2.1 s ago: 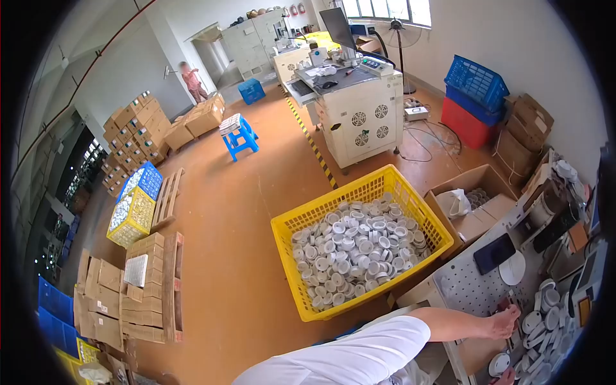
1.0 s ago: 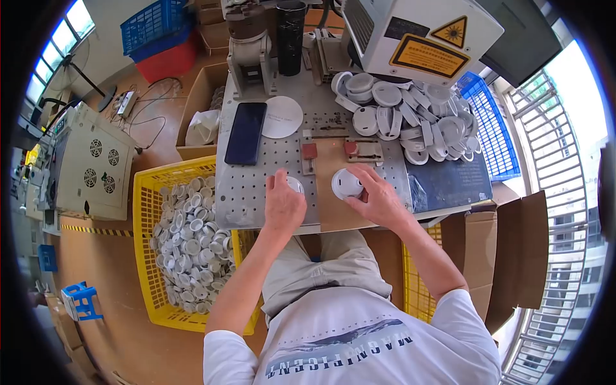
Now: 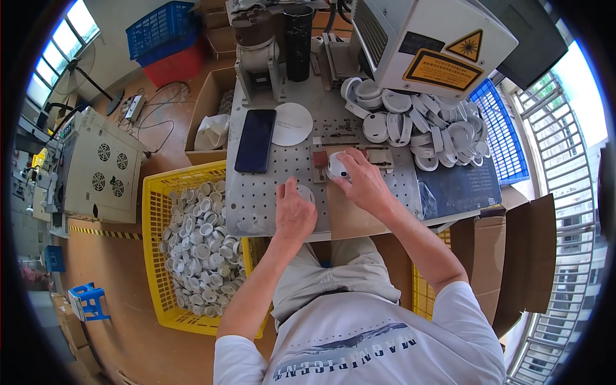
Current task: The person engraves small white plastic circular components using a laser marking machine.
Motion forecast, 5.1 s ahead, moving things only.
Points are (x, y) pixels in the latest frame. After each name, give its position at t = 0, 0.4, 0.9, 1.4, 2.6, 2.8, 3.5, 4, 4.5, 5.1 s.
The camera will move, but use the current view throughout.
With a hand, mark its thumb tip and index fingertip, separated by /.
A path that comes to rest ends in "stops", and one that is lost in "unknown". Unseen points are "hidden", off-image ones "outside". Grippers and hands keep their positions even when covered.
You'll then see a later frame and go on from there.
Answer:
white plastic lid: (304, 194) (305, 195) hidden hidden (308, 191) (308, 192) (252, 226) (214, 249) (184, 258) hidden
left hand: (307, 210)/(304, 207) (314, 210)/(309, 205) (315, 205)/(307, 203) (309, 203)/(304, 200) (316, 208)/(309, 206) (316, 207)/(309, 207) (316, 209)/(307, 211) (197, 247)/(204, 232) (182, 265)/(176, 250) (182, 261)/(168, 245)
right hand: (339, 180)/(341, 157) (343, 172)/(343, 151) (354, 180)/(355, 177) (339, 184)/(341, 181) (365, 182)/(365, 182) (366, 182)/(365, 182) (363, 180)/(361, 176) (360, 181)/(359, 180) stops

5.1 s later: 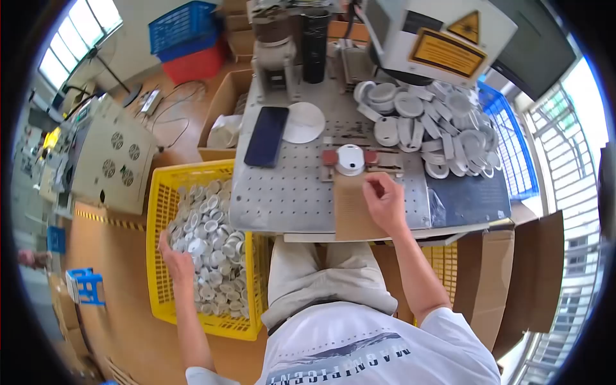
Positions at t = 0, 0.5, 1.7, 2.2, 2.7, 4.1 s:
white plastic lid: hidden (439, 163) (405, 186) stops
white plastic lid: hidden hidden (478, 201) (477, 184) stops
left hand: (180, 249)/(168, 231) (314, 211)/(313, 199) (309, 212)/(308, 202) (308, 210)/(309, 197) (308, 209)/(309, 195) (307, 204)/(307, 194)
right hand: (367, 184)/(367, 182) (437, 166)/(442, 160) (455, 204)/(479, 192) (453, 205)/(475, 182) (457, 213)/(481, 188) (404, 198)/(417, 183)

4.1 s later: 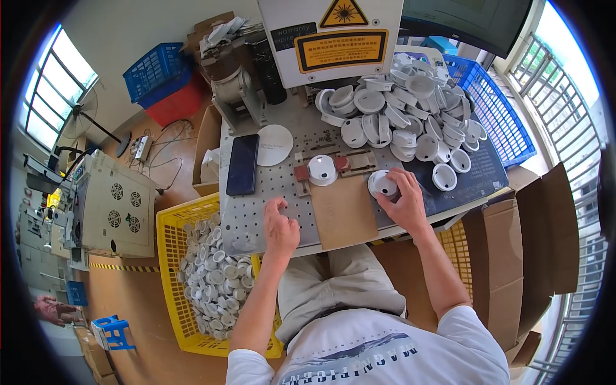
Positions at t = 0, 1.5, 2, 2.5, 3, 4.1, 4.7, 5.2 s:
white plastic lid: (322, 170) (262, 228) (263, 228) (220, 262) hidden hidden hidden hidden
white plastic lid: (383, 185) (326, 191) (320, 174) (321, 170) (321, 170) (319, 191) (264, 225) (265, 226)
white plastic lid: (444, 177) (444, 177) (444, 177) (444, 177) (442, 177) (385, 199) (322, 187) (319, 180)
left hand: (289, 221)/(287, 212) (267, 238)/(265, 234) (267, 238)/(264, 234) (222, 268)/(215, 258) (238, 270)/(236, 259) (339, 202)/(336, 201) (271, 234)/(269, 232) (271, 235)/(268, 231)
right hand: (381, 195)/(390, 177) (327, 206)/(329, 185) (321, 187)/(323, 168) (371, 187)/(376, 170) (442, 189)/(444, 184) (386, 214)/(388, 186) (322, 200)/(325, 181) (319, 192)/(322, 174)

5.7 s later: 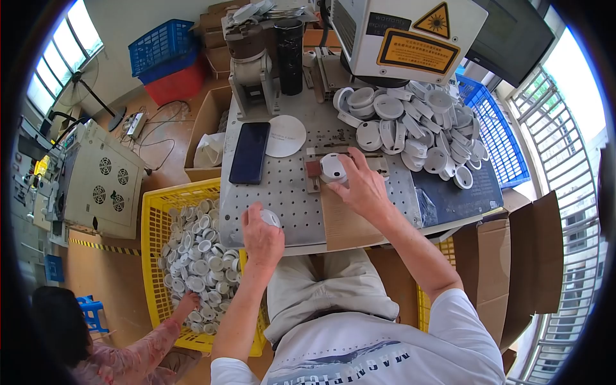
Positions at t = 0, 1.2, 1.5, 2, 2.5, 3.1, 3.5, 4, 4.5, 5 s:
white plastic lid: (333, 167) (337, 169) (336, 165) (275, 216) (275, 215) (275, 214) (275, 214) (256, 238) hidden hidden
white plastic lid: (463, 177) (442, 194) (408, 190) (400, 193) (336, 185) (333, 176) (332, 166) (338, 168) stops
white plastic lid: (435, 160) (435, 160) (435, 160) (435, 160) (435, 160) (435, 160) (435, 160) (435, 160) (435, 161) (399, 192)
left hand: (273, 228)/(271, 224) (308, 197)/(304, 196) (346, 176)/(343, 177) (275, 225)/(275, 222) (279, 224)/(277, 223) (280, 225)/(277, 224) (279, 225)/(277, 222) (252, 244)/(250, 226) (202, 267)/(197, 254) (275, 223)/(274, 219)
right hand: (334, 183)/(344, 159) (448, 194)/(451, 195) (415, 171)/(417, 185) (400, 205)/(404, 176) (340, 200)/(342, 179) (337, 189)/(340, 172) (333, 180)/(340, 164) (360, 185)/(372, 170) (446, 158)/(453, 163) (408, 210)/(411, 206)

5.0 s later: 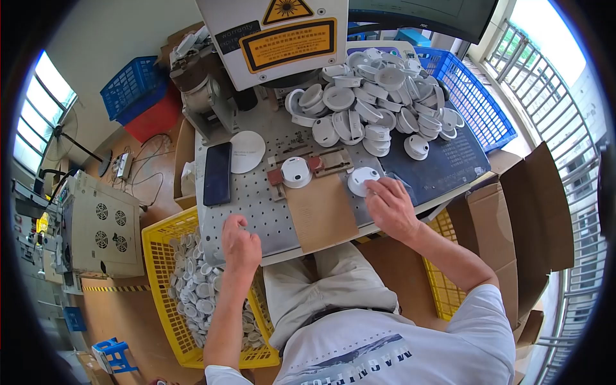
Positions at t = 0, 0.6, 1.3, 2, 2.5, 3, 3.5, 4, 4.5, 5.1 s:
white plastic lid: (295, 172) (312, 195) (250, 230) (249, 230) (250, 232) (251, 232) hidden hidden hidden hidden
white plastic lid: (364, 181) (355, 195) (298, 186) (292, 170) (294, 171) (295, 172) (295, 172) (295, 190) (295, 207) (232, 235)
white plastic lid: (416, 147) (416, 147) (416, 147) (416, 147) (416, 147) (417, 146) (367, 179) (365, 186) (356, 189) (302, 191)
left hand: (247, 236)/(245, 232) (313, 210)/(309, 207) (257, 241)/(254, 238) (257, 240)/(255, 237) (256, 239)/(254, 237) (252, 241)/(249, 235) (167, 285)/(159, 276) (309, 176)/(303, 171) (317, 221)/(311, 213) (235, 242)/(233, 238)
right hand: (374, 198)/(375, 194) (358, 209)/(363, 190) (295, 200)/(303, 182) (294, 185)/(297, 172) (308, 186)/(313, 173) (413, 148)/(428, 143) (368, 188)/(378, 171) (370, 199)/(362, 174) (351, 206)/(354, 191) (301, 206)/(304, 186)

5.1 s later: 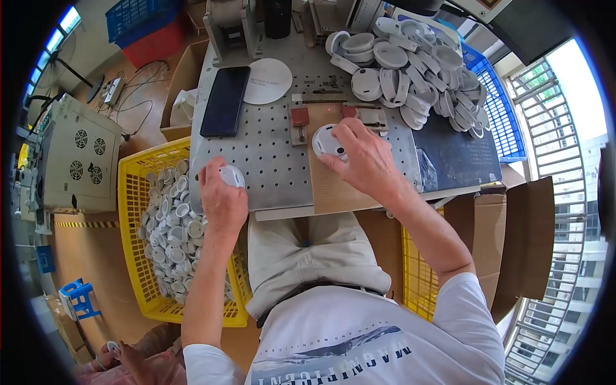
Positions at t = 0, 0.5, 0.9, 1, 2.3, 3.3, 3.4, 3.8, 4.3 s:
white plastic lid: (230, 178) (231, 178) (229, 185) (208, 205) hidden hidden hidden hidden hidden
white plastic lid: (329, 142) (322, 126) (324, 116) (326, 118) (326, 118) (326, 118) (326, 118) (327, 112) (327, 158)
white plastic lid: hidden hidden (421, 118) (421, 118) (402, 140) (399, 152) (399, 153) (403, 163) (392, 168)
left hand: (233, 188)/(231, 183) (234, 189)/(231, 183) (228, 194)/(228, 175) (205, 213)/(203, 191) (232, 189)/(228, 179) (253, 175)/(250, 165) (306, 142)/(302, 137) (341, 135)/(337, 133) (344, 174)/(341, 170)
right hand: (329, 160)/(339, 137) (322, 141)/(330, 123) (328, 132)/(335, 117) (354, 141)/(361, 125) (394, 154)/(409, 137) (392, 169)/(402, 147) (392, 169)/(402, 146) (397, 178)/(406, 156) (388, 183)/(395, 158)

